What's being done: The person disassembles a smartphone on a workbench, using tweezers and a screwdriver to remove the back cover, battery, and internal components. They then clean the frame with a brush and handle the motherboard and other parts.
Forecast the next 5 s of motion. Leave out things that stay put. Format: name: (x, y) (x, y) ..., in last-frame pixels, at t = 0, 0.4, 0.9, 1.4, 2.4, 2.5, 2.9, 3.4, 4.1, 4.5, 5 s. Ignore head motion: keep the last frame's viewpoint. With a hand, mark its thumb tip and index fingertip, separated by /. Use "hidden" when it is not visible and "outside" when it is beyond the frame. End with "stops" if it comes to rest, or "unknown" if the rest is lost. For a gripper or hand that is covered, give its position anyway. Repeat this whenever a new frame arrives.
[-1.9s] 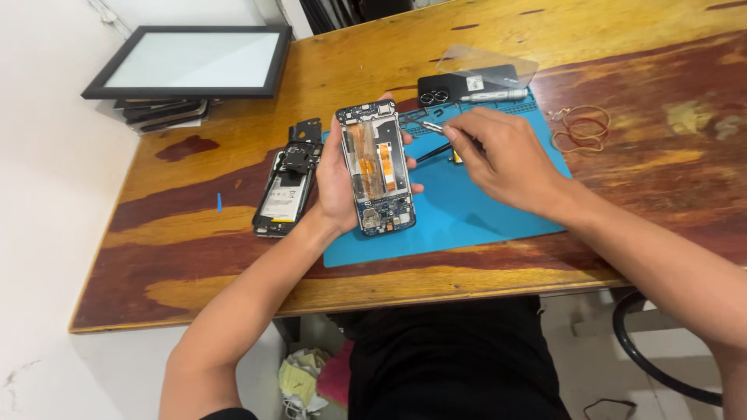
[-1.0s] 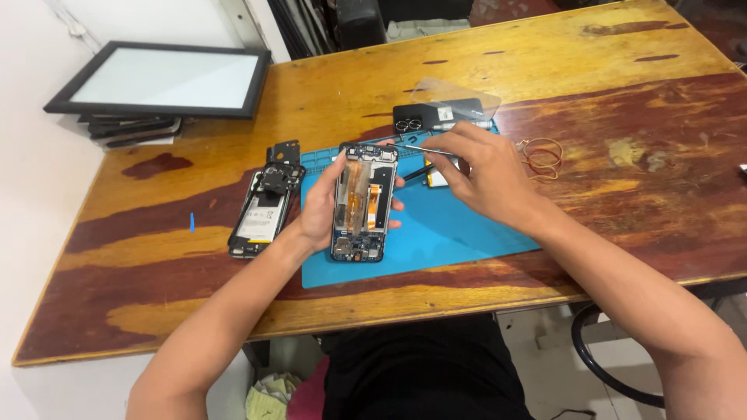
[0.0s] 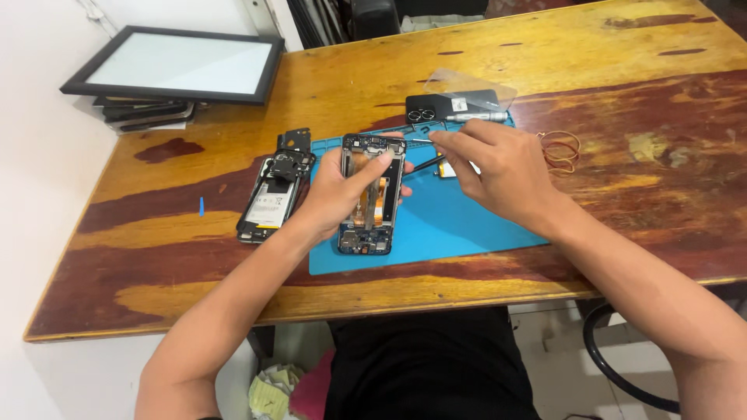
smartphone mid-frame with circuit board: (371, 195) (367, 197) (362, 197) (364, 194) (382, 207) (384, 209) (378, 209) (372, 203) (344, 179) (347, 184) (349, 185)
thin metal pry tool: (430, 141) (434, 134) (423, 143) (408, 151) (386, 176) (388, 178) (396, 170) (413, 164) (439, 202) (444, 171) (436, 206)
left hand: (388, 154)/(401, 149) (386, 156)/(400, 141) (377, 153)/(389, 138) (378, 160)/(378, 120) (388, 198)/(367, 149) (389, 199)/(367, 151) (376, 191)/(367, 142) (366, 180)/(374, 132) (336, 154)/(356, 117) (340, 145)/(378, 119) (333, 127)/(379, 120)
right hand: (441, 148)/(433, 137) (441, 142)/(436, 121) (435, 154)/(425, 136) (440, 168)/(411, 147) (396, 195)/(381, 166) (396, 195)/(381, 168) (403, 181)/(384, 153) (420, 173)/(404, 152) (444, 211)/(415, 194) (448, 179)/(447, 171) (440, 217)/(437, 210)

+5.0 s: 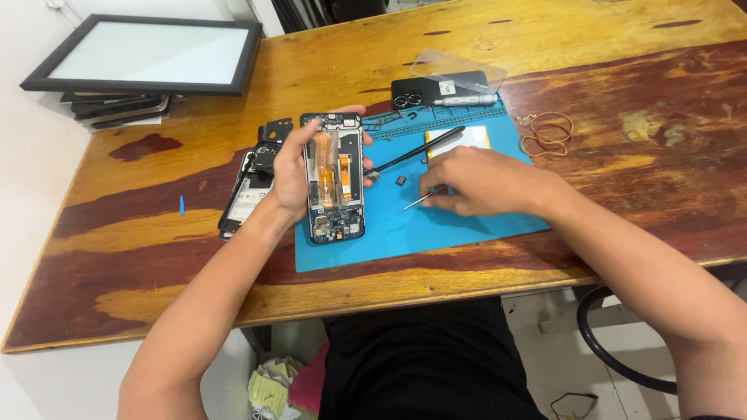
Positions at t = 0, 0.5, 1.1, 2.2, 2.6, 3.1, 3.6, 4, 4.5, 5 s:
smartphone mid-frame with circuit board: (334, 177) (338, 179) (339, 179) hidden hidden hidden hidden (342, 177) (336, 148) (358, 148)
phone display panel with orange flex cable: hidden hidden hidden (354, 158) (343, 184) (344, 194) (346, 200) (317, 205) hidden hidden
left hand: (314, 117)/(363, 107) (298, 108)/(367, 105) (298, 108)/(373, 112) (379, 188)/(363, 128) (368, 221)/(359, 160) (366, 239)/(365, 169) (356, 232)/(364, 174) (330, 171)/(356, 135) (311, 127)/(347, 106) (319, 125)/(371, 125)
right hand: (430, 207)/(427, 200) (430, 216)/(423, 207) (424, 208)/(420, 201) (425, 196)/(426, 180) (421, 199)/(428, 187) (423, 203)/(426, 189) (422, 204)/(424, 189) (404, 207)/(391, 157) (378, 248)/(374, 153) (376, 207)/(378, 170)

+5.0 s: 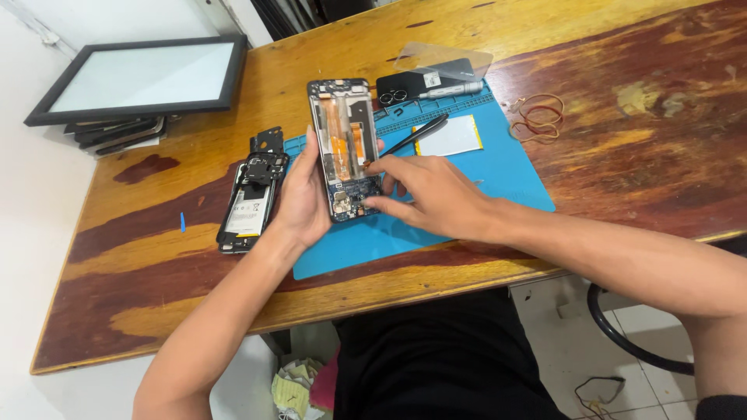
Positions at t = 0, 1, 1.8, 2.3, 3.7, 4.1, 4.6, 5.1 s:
smartphone mid-frame with circuit board: (347, 149) (348, 128) (353, 137) (356, 147) (356, 220) (358, 219) (361, 213) (361, 213)
thin metal pry tool: (399, 205) (399, 205) (399, 205) (399, 205) (399, 205) (412, 201) (425, 196) (431, 185)
phone display panel with orange flex cable: hidden hidden hidden hidden (236, 117) (266, 119) (258, 149) (275, 175)
left hand: (306, 130)/(359, 125) (377, 172)/(354, 132) (385, 171)/(360, 137) (363, 178)/(349, 120) (179, 81)/(219, 67) (240, 96)/(249, 63) (268, 104)/(263, 87) (282, 141)/(261, 134)
right hand: (371, 206)/(368, 169) (392, 166)/(381, 137) (381, 210)/(391, 132) (392, 207)/(394, 148) (402, 256)/(383, 189) (407, 248)/(390, 188) (455, 200)/(443, 179) (468, 181)/(462, 167)

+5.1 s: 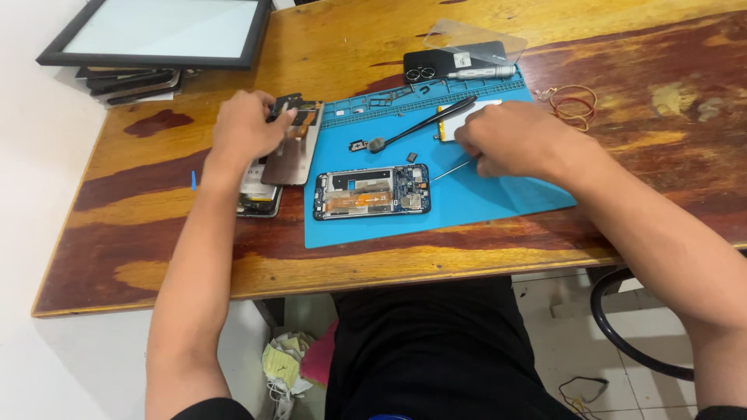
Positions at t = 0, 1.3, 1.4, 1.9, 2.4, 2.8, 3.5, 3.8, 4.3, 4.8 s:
smartphone mid-frame with circuit board: (372, 191) (374, 156) (377, 149) (377, 185) (389, 154) (379, 135) (371, 147) (369, 148) (367, 146) (372, 168)
thin metal pry tool: (456, 167) (465, 100) (442, 106) (439, 134) (452, 87) (453, 84) (432, 79) (425, 86) (425, 85) (432, 100)
left hand: (299, 110)/(278, 100) (397, 185)/(400, 140) (399, 175)/(398, 129) (396, 153)/(399, 143) (402, 152)/(379, 90) (402, 156)/(395, 101) (336, 107)/(400, 102) (335, 104)/(402, 103) (332, 104)/(399, 100) (362, 119)/(418, 132)
right hand: (486, 170)/(481, 155) (435, 123)/(432, 123) (413, 133)/(421, 150) (415, 167)/(420, 175) (416, 115)/(426, 124) (440, 87)/(423, 120) (442, 94)/(432, 71) (437, 99)/(425, 78) (436, 99)/(427, 77) (453, 110)/(437, 94)

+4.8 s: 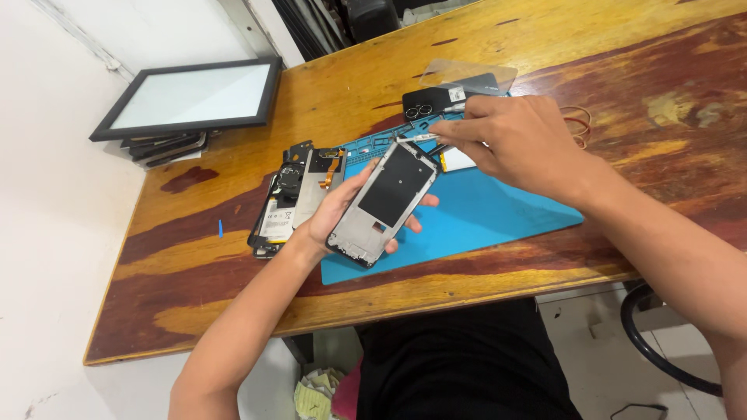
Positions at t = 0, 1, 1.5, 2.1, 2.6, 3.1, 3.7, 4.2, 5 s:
smartphone mid-frame with circuit board: (383, 202) (409, 203) (410, 204) (407, 201) (407, 201) (406, 206) (400, 192) (390, 189) (390, 189)
thin metal pry tool: (430, 136) (395, 231) (393, 229) (437, 151) (436, 158) (412, 199) (458, 135) (437, 130) (438, 131)
left hand: (368, 159)/(422, 165) (397, 172)/(428, 175) (398, 171)/(428, 176) (392, 163)/(436, 167) (392, 162)/(435, 166) (398, 167)/(440, 180) (380, 156)/(430, 156) (365, 155)/(418, 150) (364, 156)/(420, 150)
right hand: (452, 142)/(435, 129) (418, 243)/(395, 230) (419, 226)/(394, 224) (453, 151)/(448, 143) (450, 158)/(437, 153) (429, 201)/(419, 190) (448, 140)/(470, 134) (437, 132)/(461, 136) (434, 135)/(459, 138)

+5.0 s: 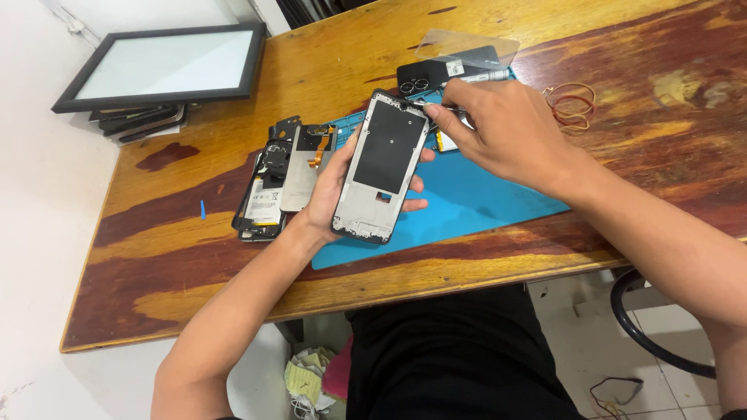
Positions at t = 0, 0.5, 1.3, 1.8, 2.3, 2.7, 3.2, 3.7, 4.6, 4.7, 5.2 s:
smartphone mid-frame with circuit board: (382, 167) (380, 168) (379, 166) (388, 177) (390, 186) (397, 187) (401, 186) (399, 182) (395, 172) stops
thin metal pry tool: (433, 105) (431, 109) (431, 107) (424, 113) (431, 141) (414, 177) (388, 224) (384, 232) (382, 230) stops
left hand: (354, 131)/(413, 125) (351, 133)/(406, 121) (349, 131)/(404, 118) (362, 140)/(405, 124) (380, 148)/(416, 137) (389, 154)/(416, 140) (391, 154)/(418, 141) (388, 150)/(419, 138) (370, 144)/(405, 130) stops
right hand: (430, 109)/(455, 114) (426, 115)/(451, 118) (425, 113)/(451, 117) (424, 120)/(445, 123) (427, 153)/(454, 142) (410, 189)/(439, 179) (390, 234)/(425, 224) (387, 244)/(417, 232) (392, 238)/(407, 227) stops

